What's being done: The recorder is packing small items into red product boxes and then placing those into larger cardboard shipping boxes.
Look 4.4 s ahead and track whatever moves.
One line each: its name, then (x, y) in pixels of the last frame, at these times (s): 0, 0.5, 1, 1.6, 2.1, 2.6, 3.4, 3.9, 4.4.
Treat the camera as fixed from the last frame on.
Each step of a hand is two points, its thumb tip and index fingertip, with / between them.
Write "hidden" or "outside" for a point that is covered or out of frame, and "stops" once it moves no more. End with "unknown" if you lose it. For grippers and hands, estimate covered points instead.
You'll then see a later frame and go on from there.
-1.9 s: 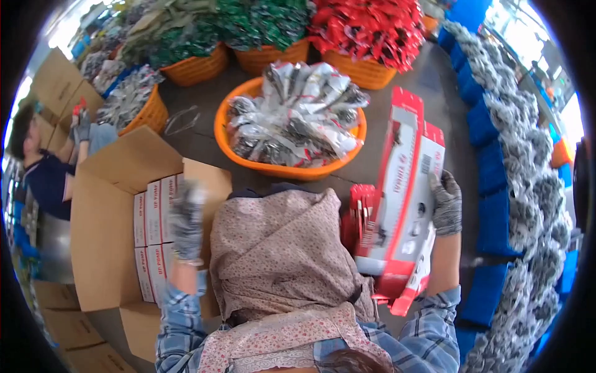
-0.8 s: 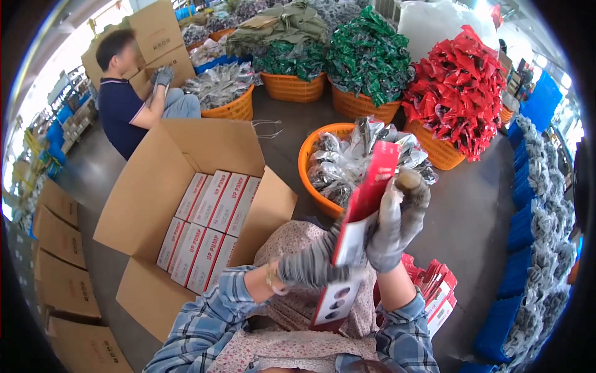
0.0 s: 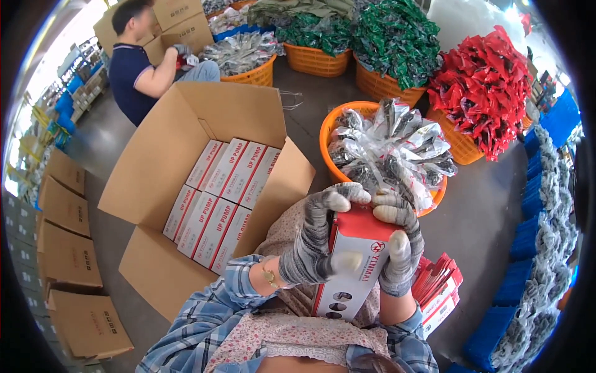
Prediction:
red and white pump box: (352, 266) (349, 273) (328, 226) (322, 161) (343, 129) (353, 154) (315, 185) (326, 172) (331, 191)
black pump part in clear bag: hidden hidden hidden (394, 176) (412, 173) (426, 170) (342, 174) (343, 181) hidden
left hand: (364, 255)/(353, 212) (357, 234)/(352, 209) (329, 176)/(334, 165) (294, 181)/(277, 122) (334, 155)/(311, 110) (374, 177)/(348, 129) (344, 194)/(320, 145) (340, 193)/(324, 145) (336, 223)/(333, 179)
right hand: (393, 241)/(387, 205) (399, 227)/(387, 219) (357, 225)/(361, 204) (392, 188)/(396, 176) (417, 190)/(414, 191) (486, 214)/(491, 202) (354, 175)/(343, 134) (343, 185)/(358, 145) (345, 224)/(355, 184)

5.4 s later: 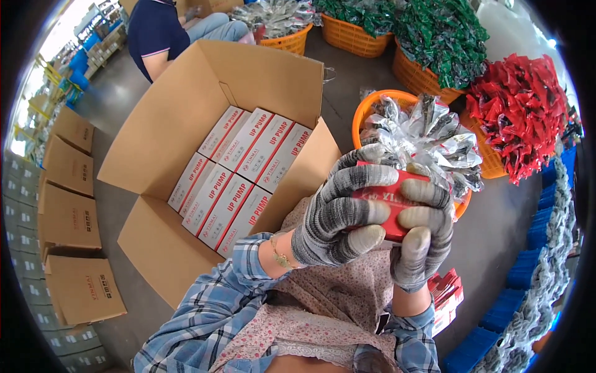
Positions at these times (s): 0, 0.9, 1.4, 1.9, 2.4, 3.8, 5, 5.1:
red and white pump box: (386, 203) (173, 188) (179, 179) (190, 188) stops
red and white pump box: hidden hidden (415, 327) (415, 333) (402, 242) (393, 285) (365, 255) (352, 237)
left hand: (374, 246)/(383, 210) (166, 179)/(164, 176) (174, 189)/(171, 187) (261, 144)/(253, 131) (395, 233)/(403, 202) (392, 279)/(410, 235) (368, 227)/(361, 189) (361, 187)/(358, 164)
right hand: (414, 240)/(399, 217) (473, 286)/(478, 283) (424, 317)/(430, 322) (432, 327)/(433, 331) (448, 236)/(456, 224) (402, 295)/(427, 257) (395, 255)/(403, 233) (370, 252)/(385, 230)

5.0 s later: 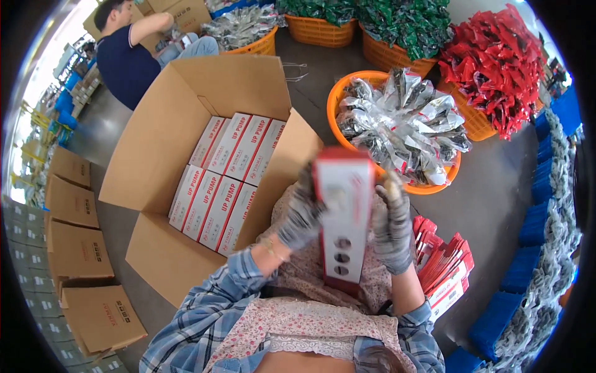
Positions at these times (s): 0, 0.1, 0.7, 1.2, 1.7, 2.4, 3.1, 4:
red and white pump box: (345, 219) (330, 205) (303, 135) (272, 174) (288, 136) (367, 106) (389, 128) (370, 131)
black pump part in clear bag: hidden hidden hidden (444, 129) (454, 148) (413, 176) (439, 147) (410, 151)
left hand: (340, 190)/(329, 158) (325, 154)/(325, 137) (254, 133)/(244, 95) (215, 188)/(203, 158) (259, 134)/(232, 119) (359, 118)/(332, 81) (415, 183)/(386, 111) (392, 159)/(353, 113)
right hand: (374, 214)/(379, 192) (351, 217)/(359, 191) (355, 178)/(353, 145) (425, 130)/(431, 135) (441, 151)/(440, 151) (486, 196)/(490, 167) (515, 167)/(520, 138) (400, 113)/(389, 100)

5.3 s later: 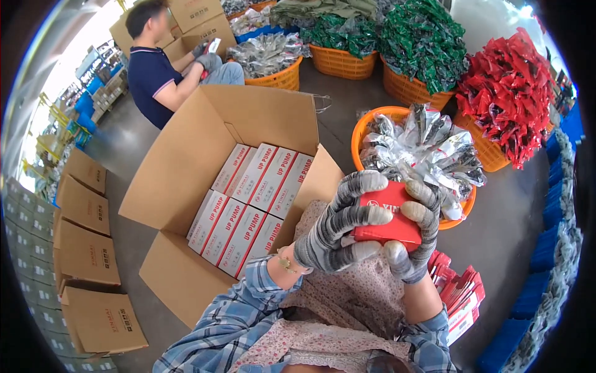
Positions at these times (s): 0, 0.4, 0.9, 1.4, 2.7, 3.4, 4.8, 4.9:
red and white pump box: (386, 216) (379, 200) (348, 186) (251, 166) (236, 166) stops
red and white pump box: hidden hidden hidden hidden (442, 328) (416, 245) (391, 259) (390, 264)
left hand: (379, 250)/(385, 213) (370, 238)/(365, 210) (343, 209)/(336, 171) (234, 183)/(227, 181) (265, 188)/(258, 178) (399, 230)/(405, 203) (396, 259)/(398, 214) (399, 261)/(401, 215)
right hand: (387, 250)/(400, 212) (390, 239)/(387, 212) (388, 227)/(402, 185) (486, 289)/(488, 279) (455, 317)/(461, 324) (457, 237)/(469, 222) (412, 221)/(423, 204) (409, 234)/(417, 214)

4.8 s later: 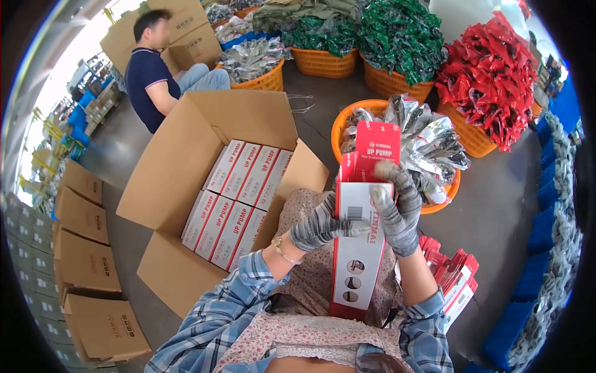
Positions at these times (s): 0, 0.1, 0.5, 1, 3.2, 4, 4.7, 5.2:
red and white pump box: (361, 233) (361, 239) (363, 260) (359, 260) (297, 147) (332, 139) (389, 134) (363, 145)
black pump part in clear bag: hidden hidden hidden hidden (405, 146) (394, 107) (430, 143) (377, 186)
left hand: (365, 233)/(366, 192) (368, 234)/(368, 191) (373, 253)/(371, 212) (367, 223)/(355, 187) (290, 156)/(273, 133) (362, 148)/(336, 108) (390, 180)/(370, 149) (373, 190)/(350, 150)
right hand: (377, 195)/(386, 178) (376, 208)/(384, 190) (393, 237)/(392, 205) (404, 216)/(394, 202) (413, 163)/(415, 155) (466, 141)/(462, 127) (415, 160)/(415, 141) (362, 171)/(375, 161)

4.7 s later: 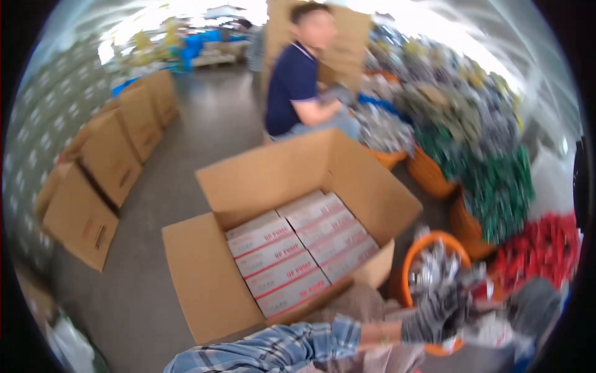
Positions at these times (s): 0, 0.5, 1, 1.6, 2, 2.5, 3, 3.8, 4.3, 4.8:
red and white pump box: (477, 294) (463, 295) (459, 308) (455, 301) (444, 321) (450, 309) (440, 303) (246, 222) (246, 221) (215, 199)
black pump part in clear bag: (494, 312) (452, 325) (444, 311) hidden hidden hidden hidden hidden hidden hidden
left hand: (455, 322)/(462, 298) (446, 326)/(458, 296) (439, 327)/(453, 290) (451, 309)/(455, 281) (431, 332)/(450, 306) (439, 327)/(446, 312) (431, 333)/(442, 310) (243, 219)/(231, 215) (233, 221)/(227, 219) (192, 213)/(189, 212)
right hand: (480, 319)/(486, 306) (451, 311)/(460, 308) (441, 327)/(449, 312) (471, 308)/(470, 286) (443, 344)/(458, 317) (453, 331)/(459, 311) (458, 331)/(448, 315) outside (413, 370)/outside outside

